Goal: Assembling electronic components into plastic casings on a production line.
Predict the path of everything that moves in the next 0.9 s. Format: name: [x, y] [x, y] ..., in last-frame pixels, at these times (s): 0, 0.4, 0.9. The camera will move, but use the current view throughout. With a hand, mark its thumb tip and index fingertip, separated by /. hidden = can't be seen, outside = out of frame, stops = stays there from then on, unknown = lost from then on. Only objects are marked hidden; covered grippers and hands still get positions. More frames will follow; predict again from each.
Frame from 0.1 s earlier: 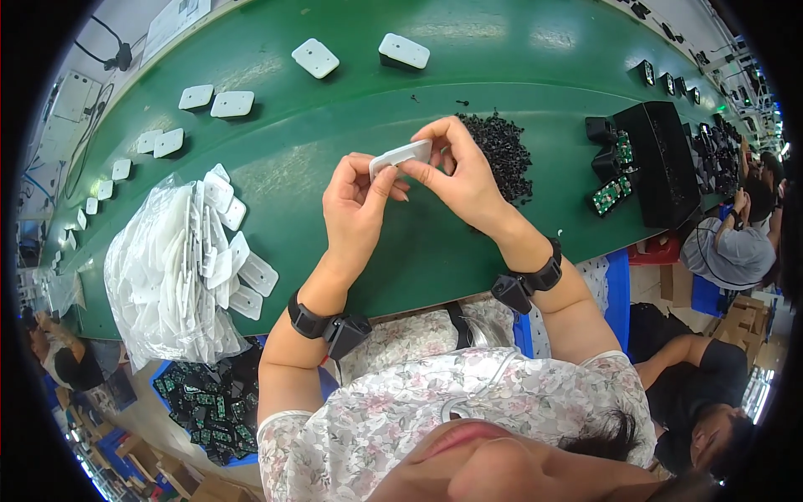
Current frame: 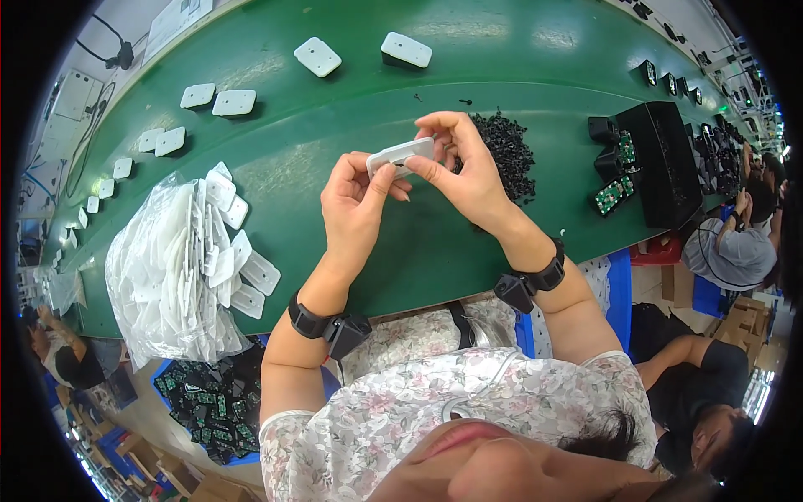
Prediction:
white plastic casing cover: [401, 157] [409, 162] [346, 168]
left hand: [390, 165]/[388, 165] [388, 167]/[397, 158] [330, 138]/[325, 136]
right hand: [408, 164]/[420, 136] [411, 170]/[424, 164] [568, 175]/[589, 157]

